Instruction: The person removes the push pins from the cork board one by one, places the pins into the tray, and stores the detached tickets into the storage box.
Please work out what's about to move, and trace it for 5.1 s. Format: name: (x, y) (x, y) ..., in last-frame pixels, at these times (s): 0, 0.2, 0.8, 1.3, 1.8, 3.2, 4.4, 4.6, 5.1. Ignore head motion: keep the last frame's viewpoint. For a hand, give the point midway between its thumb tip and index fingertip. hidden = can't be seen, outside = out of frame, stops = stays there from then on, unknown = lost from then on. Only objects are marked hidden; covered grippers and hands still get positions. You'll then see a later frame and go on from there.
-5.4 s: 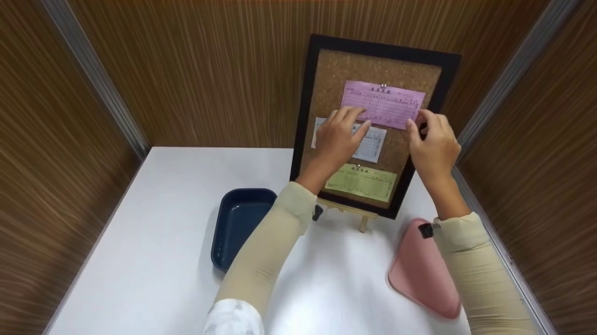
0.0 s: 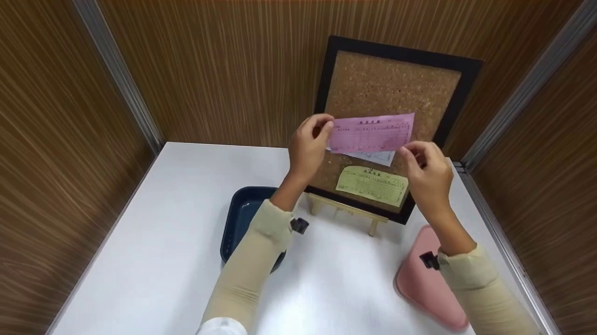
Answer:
pink paper ticket: hidden (361, 145) (320, 184) (295, 199) (272, 211) (257, 226) (273, 234) stops

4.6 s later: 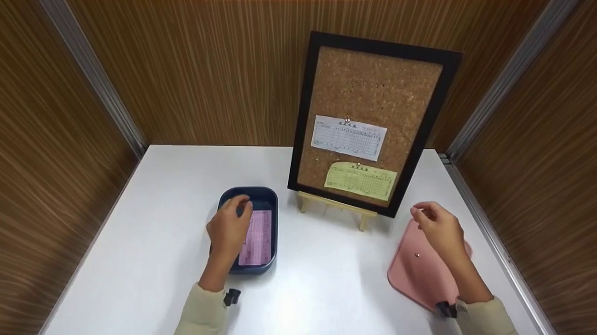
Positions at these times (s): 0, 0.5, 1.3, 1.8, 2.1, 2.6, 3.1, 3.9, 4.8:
left hand: (255, 197) (284, 169) (314, 133) (321, 118) (323, 116) (323, 114) (324, 115) (323, 116) (320, 121)
right hand: (417, 206) (385, 180) (361, 143) (357, 126) (355, 121) (352, 118) (352, 119) (352, 121) (349, 128)

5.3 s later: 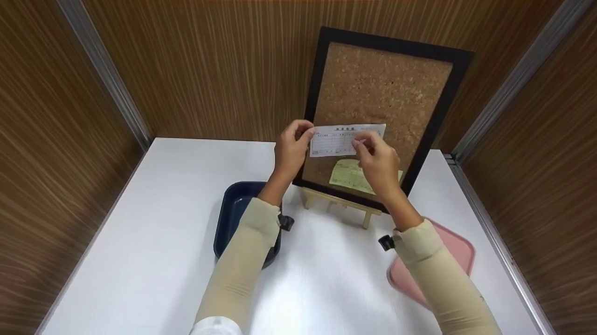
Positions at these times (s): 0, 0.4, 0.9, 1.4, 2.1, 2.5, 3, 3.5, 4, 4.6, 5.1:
white paper ticket: (346, 140) (334, 153) (296, 165) (264, 191) (250, 209) (250, 213) (245, 216) (248, 220) (253, 226) stops
left hand: (318, 127) (301, 144) (265, 164) (233, 193) (222, 212) (223, 215) (225, 217) (229, 220) (230, 219) (262, 192) (311, 172)
right hand: (359, 139) (376, 160) (405, 188) (429, 217) (431, 239) (432, 244) (435, 249) (437, 254) (437, 248) (419, 211) (393, 184)

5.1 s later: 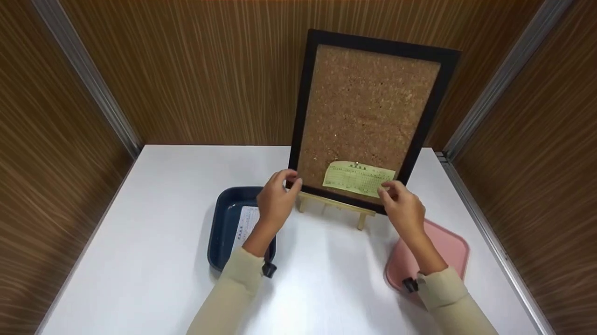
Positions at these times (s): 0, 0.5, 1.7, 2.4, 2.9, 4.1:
left hand: (304, 175) (330, 167) (337, 161) (336, 160) (336, 162) (322, 166)
right hand: (386, 185) (371, 171) (361, 162) (360, 163) (359, 164) (366, 177)

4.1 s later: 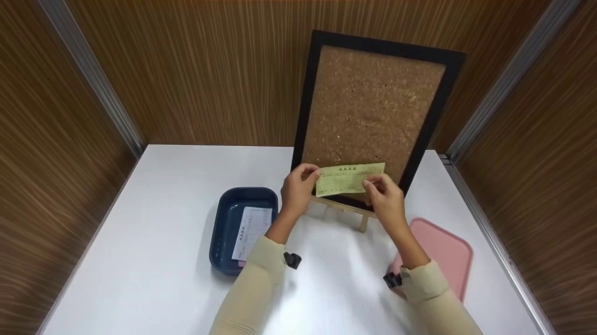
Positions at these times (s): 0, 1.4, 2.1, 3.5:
yellow paper ticket: (350, 179) (272, 195) (251, 213) (253, 235)
left hand: (324, 168) (246, 194) (226, 213) (234, 226)
right hand: (368, 179) (424, 229) (427, 241) (425, 244)

